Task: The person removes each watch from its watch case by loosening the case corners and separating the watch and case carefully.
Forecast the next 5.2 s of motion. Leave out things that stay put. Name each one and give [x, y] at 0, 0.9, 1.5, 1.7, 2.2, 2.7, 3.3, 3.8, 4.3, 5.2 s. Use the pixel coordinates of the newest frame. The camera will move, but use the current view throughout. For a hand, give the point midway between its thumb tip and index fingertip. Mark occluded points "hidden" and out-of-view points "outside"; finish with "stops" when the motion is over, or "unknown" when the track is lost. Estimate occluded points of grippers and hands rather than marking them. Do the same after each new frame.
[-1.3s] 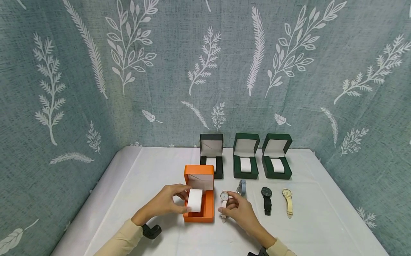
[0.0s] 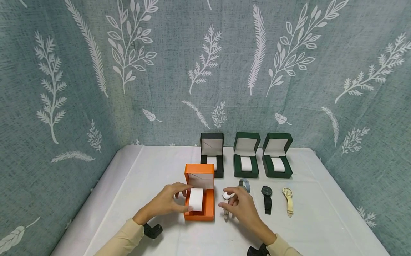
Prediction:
orange watch box: [200, 192] [200, 192] [200, 192] [200, 192] [200, 192] [200, 192] [200, 192] [200, 192] [193, 185] [174, 160]
white watch cushion: [196, 199] [197, 198] [199, 200] [200, 199] [199, 201] [199, 201] [199, 201] [199, 201] [193, 194] [173, 167]
left hand: [188, 198] [189, 196] [193, 198] [193, 198] [194, 199] [193, 199] [190, 199] [183, 199] [177, 192] [159, 167]
right hand: [216, 197] [202, 202] [202, 202] [202, 202] [202, 202] [202, 202] [205, 201] [205, 204] [198, 197] [176, 170]

